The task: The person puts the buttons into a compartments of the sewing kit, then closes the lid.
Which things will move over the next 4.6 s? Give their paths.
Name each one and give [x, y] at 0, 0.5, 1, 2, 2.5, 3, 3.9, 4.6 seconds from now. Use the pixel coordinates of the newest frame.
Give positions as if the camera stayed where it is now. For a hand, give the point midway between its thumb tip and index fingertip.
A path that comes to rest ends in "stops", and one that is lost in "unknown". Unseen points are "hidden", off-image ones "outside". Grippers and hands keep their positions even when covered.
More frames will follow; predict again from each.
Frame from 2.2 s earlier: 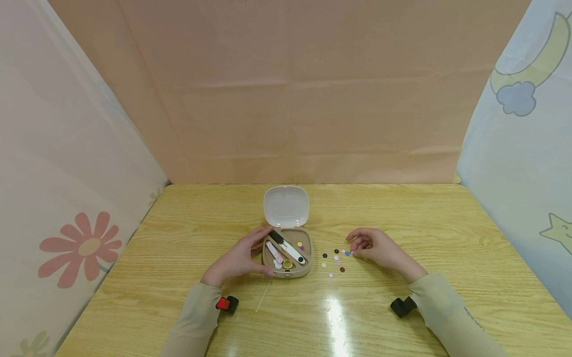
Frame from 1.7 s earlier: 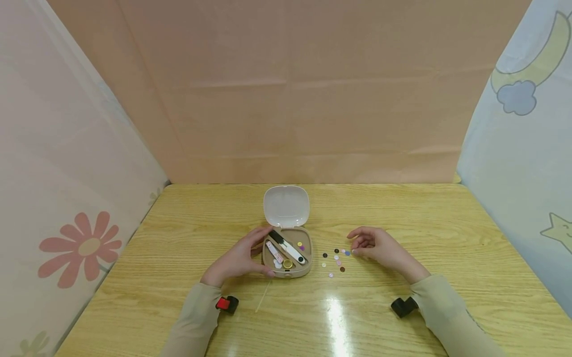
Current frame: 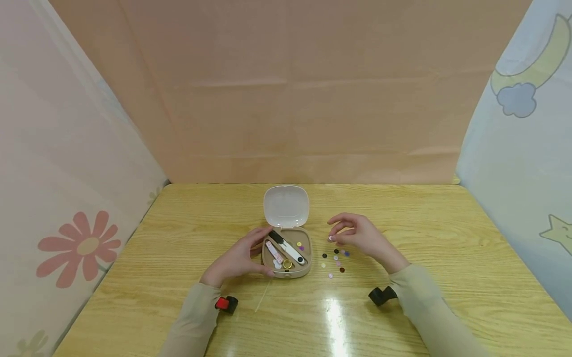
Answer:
small white button: [331, 238] [322, 234] [314, 234] [304, 238] stops
right hand: [335, 233] [326, 229] [318, 229] [308, 234] [308, 235] [309, 235] [318, 231] [333, 232]

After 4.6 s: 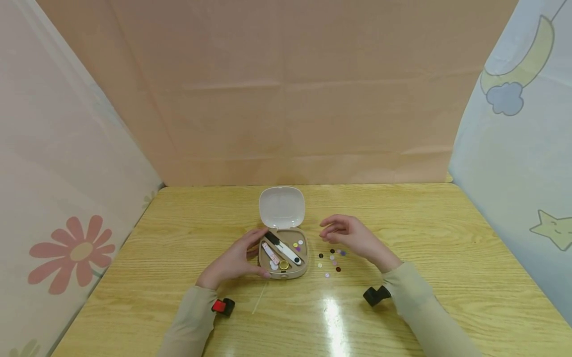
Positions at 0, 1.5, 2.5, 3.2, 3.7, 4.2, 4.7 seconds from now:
right hand: [328, 232] [349, 244] [347, 248] [347, 249] [347, 251] [347, 251] [348, 246]

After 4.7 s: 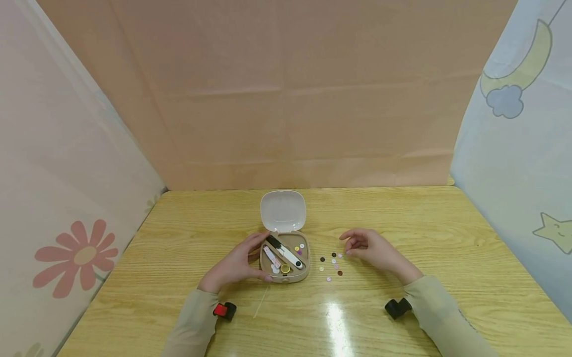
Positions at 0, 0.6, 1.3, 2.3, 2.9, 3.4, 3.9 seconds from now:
small blue-purple button: [348, 254] [346, 249] [333, 244] [313, 243] [301, 243] [295, 243] [292, 244]
right hand: [349, 249] [347, 244] [339, 238] [316, 237] [302, 237] stops

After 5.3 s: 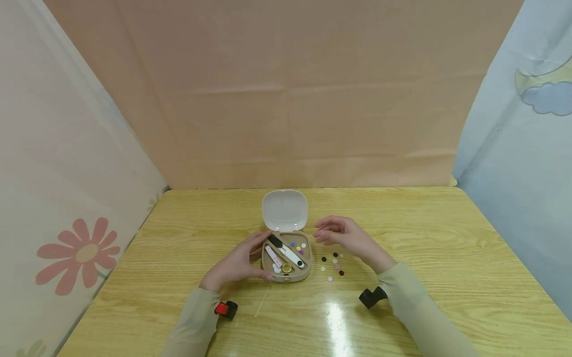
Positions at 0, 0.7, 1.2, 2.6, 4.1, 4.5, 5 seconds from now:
right hand: [322, 231] [340, 235] [348, 236] [348, 248] [345, 251] stops

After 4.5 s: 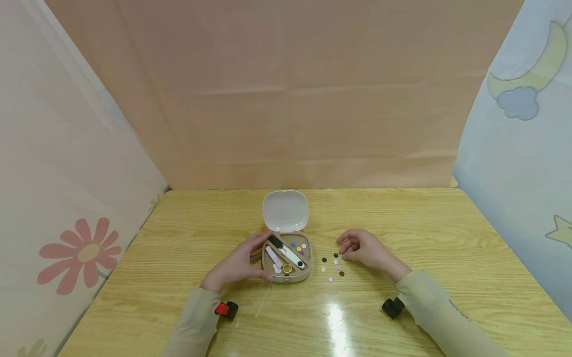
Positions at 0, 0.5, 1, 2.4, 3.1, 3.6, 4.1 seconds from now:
right hand: [346, 253] [345, 253] [345, 255] [347, 254] [349, 252] [348, 248] [343, 240]

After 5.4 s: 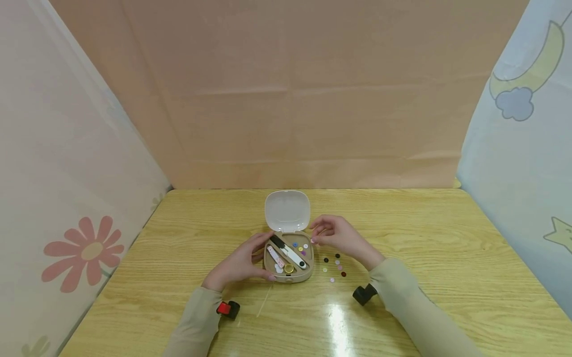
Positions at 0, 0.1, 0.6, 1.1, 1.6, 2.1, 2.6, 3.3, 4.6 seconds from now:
small pale pink button: [314, 241] [312, 240] [305, 240] [301, 242] stops
right hand: [315, 237] [314, 236] [309, 236] [305, 237] [305, 237] [307, 236] [313, 235] [329, 237] [343, 244]

